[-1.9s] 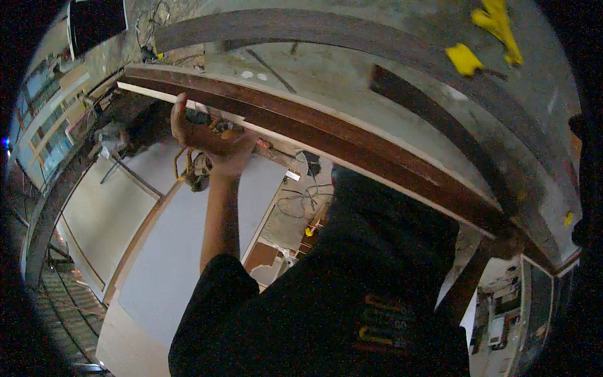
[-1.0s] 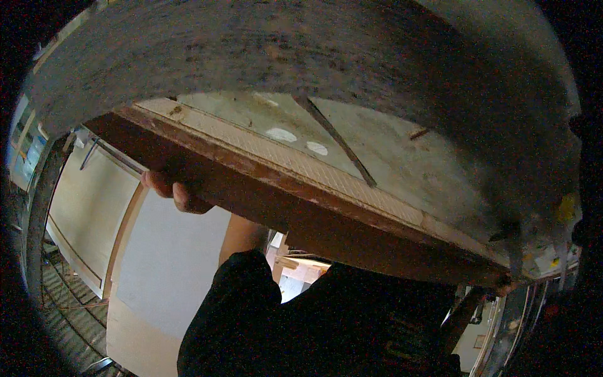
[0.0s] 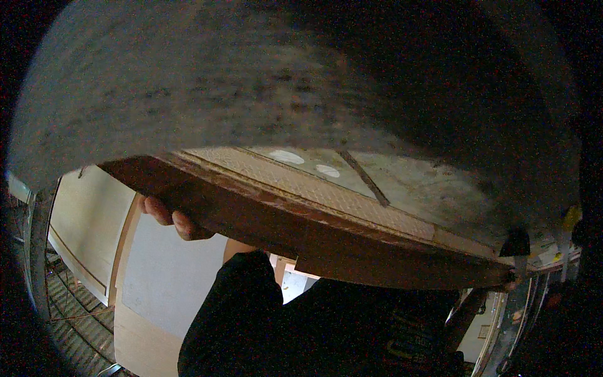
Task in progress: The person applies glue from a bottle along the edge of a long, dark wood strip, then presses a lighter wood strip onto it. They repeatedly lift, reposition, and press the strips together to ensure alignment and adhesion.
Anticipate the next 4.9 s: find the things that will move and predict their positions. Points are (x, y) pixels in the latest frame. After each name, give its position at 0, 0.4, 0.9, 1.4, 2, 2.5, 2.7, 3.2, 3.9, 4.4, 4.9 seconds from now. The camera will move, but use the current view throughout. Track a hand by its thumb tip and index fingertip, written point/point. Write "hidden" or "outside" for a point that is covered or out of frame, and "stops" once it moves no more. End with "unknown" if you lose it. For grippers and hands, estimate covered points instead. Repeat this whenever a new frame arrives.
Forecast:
left hand: (217, 185)/(162, 175) (223, 175)/(165, 164) (281, 196)/(209, 182) (338, 197)/(266, 170) (352, 187)/(295, 164) (287, 163)/(237, 136) (288, 168)/(261, 138) (263, 136)/(292, 130) (332, 187)/(294, 176) (288, 124)/(277, 87) (271, 57)/(188, 70)
right hand: (507, 262)/(513, 266) (508, 260)/(515, 264) (512, 228)/(521, 232) (482, 189)/(501, 186) (471, 190)/(496, 183) (517, 242)/(528, 245) (515, 244)/(524, 242) (538, 261)/(540, 264) unknown

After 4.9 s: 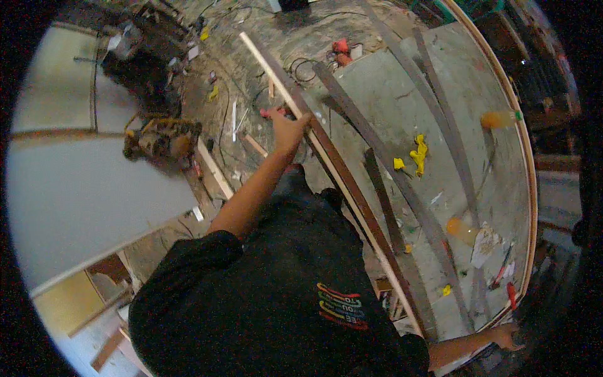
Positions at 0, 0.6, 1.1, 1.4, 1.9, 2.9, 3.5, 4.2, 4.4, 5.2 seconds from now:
metal file with red handle: (514, 311) (433, 227) (427, 199) (432, 198) (384, 221) (249, 168) (199, 142) (186, 87) (183, 76) (219, 57)
left hand: (307, 116)/(280, 104) (299, 130)/(310, 123) (310, 150)/(324, 144) (308, 149)/(323, 144) (252, 59)/(241, 44) (257, 44)/(262, 43) (238, 40)/(237, 40) (240, 47)/(239, 56) (239, 47)/(234, 54) (238, 44)/(239, 52)
right hand: (512, 313)/(517, 319) (440, 235)/(463, 239) (423, 208)/(431, 184) (428, 201)/(438, 186) (419, 211)/(420, 196) (263, 164)/(274, 165) (220, 123)/(225, 123) (214, 79)/(216, 81) (207, 73)/(205, 70) (221, 50)/(222, 55)

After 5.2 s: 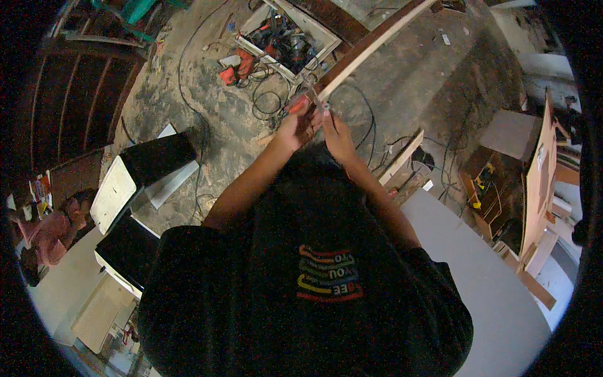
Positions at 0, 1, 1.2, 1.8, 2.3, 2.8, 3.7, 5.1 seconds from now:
metal file with red handle: (329, 118) (341, 150) (366, 156) (286, 170) (264, 148) (255, 114) (257, 116) (294, 92)
left hand: (304, 102)/(312, 102) (304, 101)/(313, 98) (305, 102)/(311, 99) (308, 97)/(336, 102) (315, 88)/(332, 97) (315, 86)/(330, 95) (323, 89)/(337, 93) (330, 96)/(325, 113)
right hand: (325, 113)/(320, 120) (343, 123)/(339, 129) (378, 129)/(367, 133) (307, 169)/(302, 160) (276, 153)/(269, 140) (256, 116)/(255, 108) (264, 110)/(263, 98) (290, 87)/(307, 104)

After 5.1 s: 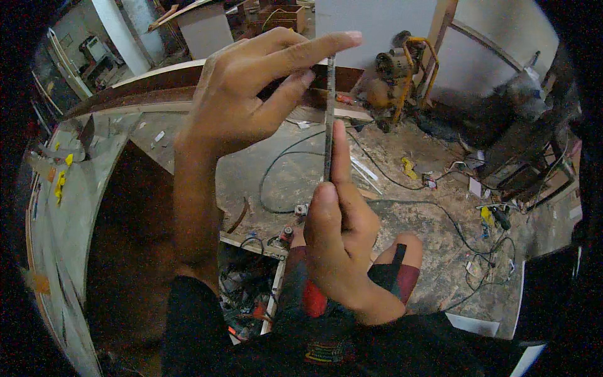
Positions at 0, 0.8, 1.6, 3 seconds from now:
metal file with red handle: (327, 172) (341, 175) (341, 173) (339, 150)
left hand: (297, 75)/(344, 35) (304, 76)/(366, 39) (309, 71)/(359, 28) (309, 67)/(350, 7)
right hand: (321, 187)/(340, 129) (331, 189)/(364, 148) (324, 188)/(343, 144) (340, 147)/(351, 111)

